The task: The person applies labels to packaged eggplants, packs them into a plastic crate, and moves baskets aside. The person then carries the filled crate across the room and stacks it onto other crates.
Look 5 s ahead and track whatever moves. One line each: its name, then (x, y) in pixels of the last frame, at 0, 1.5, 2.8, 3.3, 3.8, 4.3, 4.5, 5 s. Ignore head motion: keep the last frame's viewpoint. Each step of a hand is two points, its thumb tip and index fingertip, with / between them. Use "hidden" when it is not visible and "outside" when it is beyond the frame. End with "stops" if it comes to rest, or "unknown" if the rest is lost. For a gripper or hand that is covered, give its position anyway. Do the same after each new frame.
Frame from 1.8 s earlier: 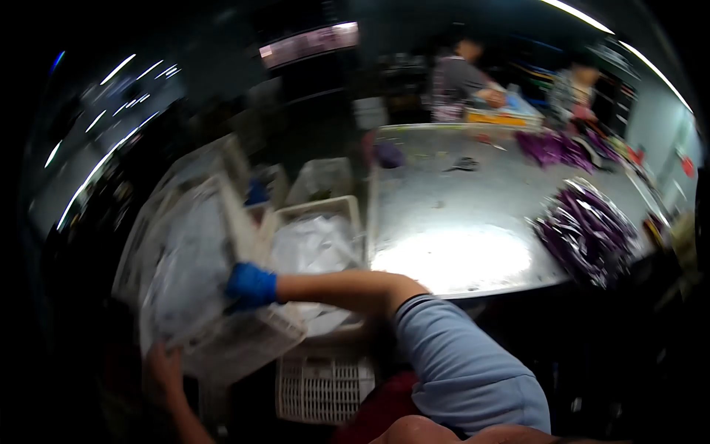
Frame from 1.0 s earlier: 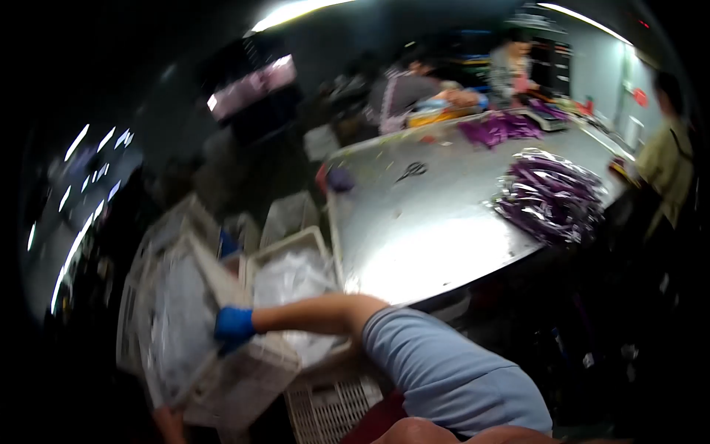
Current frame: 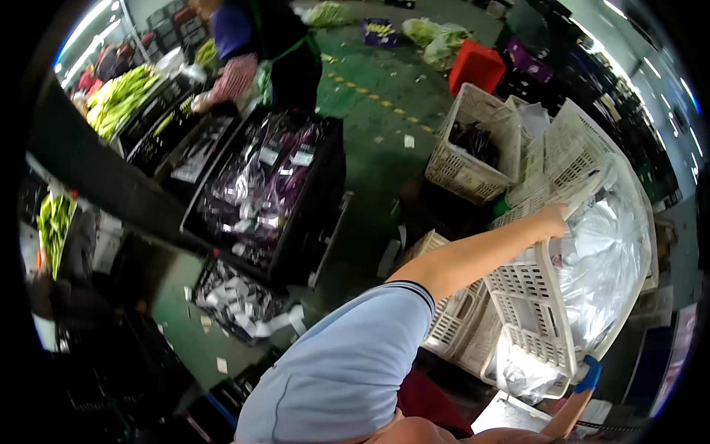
white basket of clear plastic bags: (571, 277) (470, 279) (468, 247) stops
black crate of packaged eggplants: (264, 186) (264, 186) (261, 148) (301, 108) (327, 58) (349, 55) stops
flat metal dolly: (331, 239) (331, 239) hidden hidden (299, 114) (327, 104) hidden hidden
left hand: (556, 231)/(562, 219) (372, 341)/(379, 305) (226, 213)/(219, 213) (279, 155)/(272, 167) (283, 102)/(282, 101) (304, 68)/(299, 73) stops
right hand: (591, 354)/(590, 351) (507, 375)/(518, 361) (302, 204)/(313, 207) (353, 141)/(364, 140) (313, 107)/(320, 95) (370, 95)/(374, 87) (373, 95)/(376, 91) (365, 92)/(369, 89)

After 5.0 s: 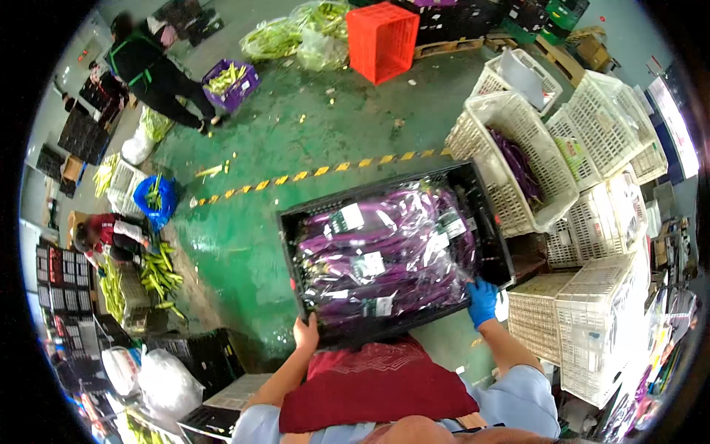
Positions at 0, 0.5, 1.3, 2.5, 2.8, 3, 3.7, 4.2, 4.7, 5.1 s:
black crate of packaged eggplants: (394, 253) (373, 251) (347, 218) (353, 257) (341, 241) (346, 228) (346, 218) (351, 231) (368, 249) (369, 253)
flat metal dolly: hidden hidden (341, 196) (390, 243) hidden hidden hidden hidden hidden (411, 230)
left hand: (314, 315)/(307, 316) (282, 252)/(276, 241) (286, 206)/(295, 197) (367, 192)/(382, 211) (385, 202)/(391, 226) (403, 205)/(400, 230) (418, 212)/(411, 234) (406, 184)/(407, 206) (374, 168)/(387, 186) (368, 170)/(386, 187)
right hand: (474, 292)/(470, 281) (409, 320)/(422, 319) (353, 339)/(360, 341) (260, 258)/(249, 262) (266, 219)/(257, 222) (281, 197)/(272, 200) (295, 176)/(285, 178) (276, 202)/(268, 206) (279, 250)/(269, 255) (283, 254)/(273, 257)

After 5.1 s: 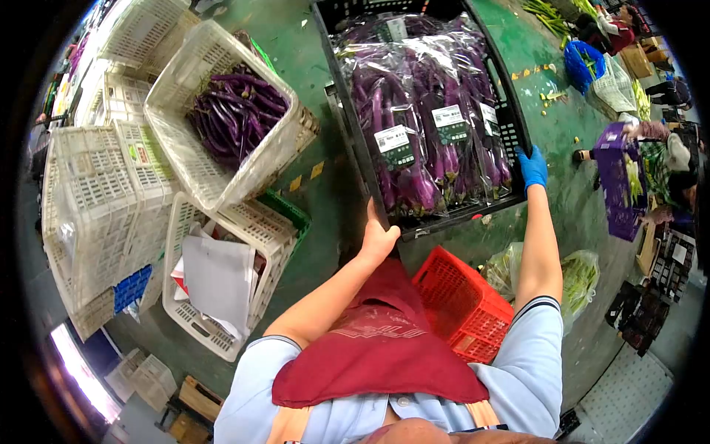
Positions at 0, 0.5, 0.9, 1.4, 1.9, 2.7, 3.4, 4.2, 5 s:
black crate of packaged eggplants: (422, 111) (440, 108) (456, 104) (467, 115) (485, 102) (418, 142) (322, 144) (319, 236) (331, 362)
flat metal dolly: (341, 128) hidden hidden hidden hidden hidden hidden (258, 250) hidden
left hand: (394, 226)/(372, 196) (369, 198)/(354, 166) (343, 149)/(350, 126) (347, 111)/(358, 93) (365, 88)/(378, 76) (299, 130)/(314, 113) (253, 220)/(247, 192) (262, 310)/(253, 283) (269, 365)/(265, 349)
right hand: (517, 147)/(526, 147) (516, 158)/(527, 160) (505, 179)/(514, 185) (490, 197)/(497, 204) (491, 192)/(499, 198) (415, 243)/(435, 247) (412, 206)/(430, 198) (416, 302)/(430, 292) (384, 390)/(398, 386)

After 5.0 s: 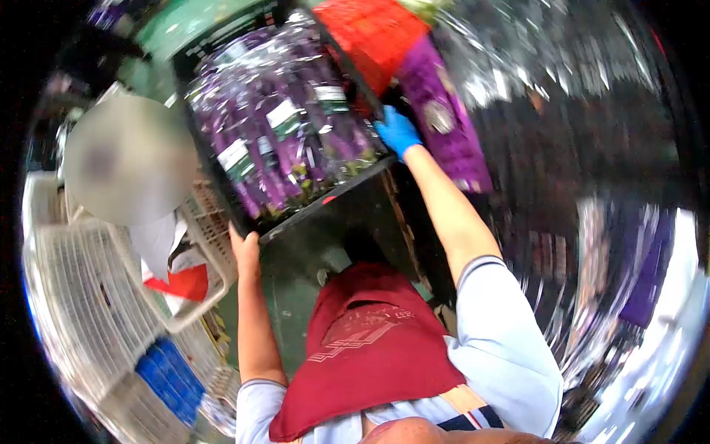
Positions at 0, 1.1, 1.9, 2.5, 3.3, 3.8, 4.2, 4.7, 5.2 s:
black crate of packaged eggplants: (283, 120) (294, 107) (311, 113) (355, 160) (432, 298) (443, 358) (419, 378) (432, 423) (436, 438)
flat metal dolly: hidden hidden (392, 211) (426, 256) (444, 341) (451, 387) (435, 396) (470, 405) hidden
left hand: (252, 235)/(235, 216) (258, 236)/(233, 228) (296, 249)/(260, 248) (362, 294)/(319, 281) (455, 337)/(423, 340) (405, 403)/(393, 402) (388, 418)/(371, 421) (433, 433)/(427, 430) outside
right hand: (377, 124)/(386, 112) (381, 114)/(383, 106) (376, 262)/(371, 253) (455, 321)/(453, 309) (471, 302)/(463, 300) (495, 335)/(494, 330) (491, 330)/(490, 326) (448, 423)/(442, 428) (475, 429)/(478, 426)

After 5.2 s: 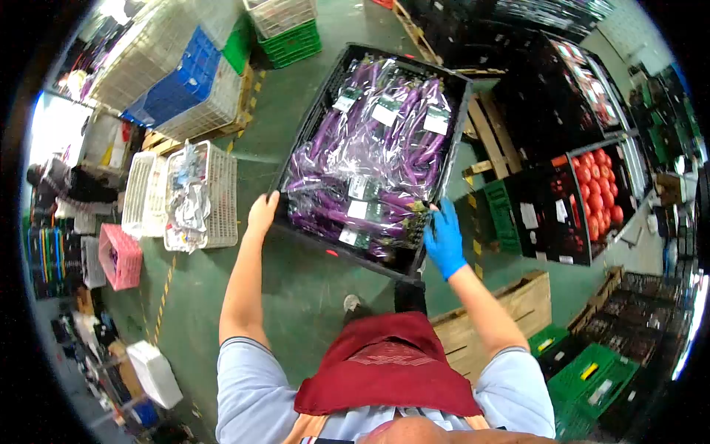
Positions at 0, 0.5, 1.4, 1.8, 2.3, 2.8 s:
black crate of packaged eggplants: (372, 155) (405, 233) (485, 270) (479, 272) (498, 295) (527, 420)
left hand: (277, 196)/(264, 196) (339, 307)/(337, 297) (444, 313)/(447, 307) (406, 179)/(397, 164) (421, 196)/(415, 190) (565, 293)/(551, 289)
right hand: (428, 230)/(433, 211) (481, 296)/(496, 282) (519, 331)/(526, 328) (513, 329)/(520, 325) (524, 343)/(522, 340) outside

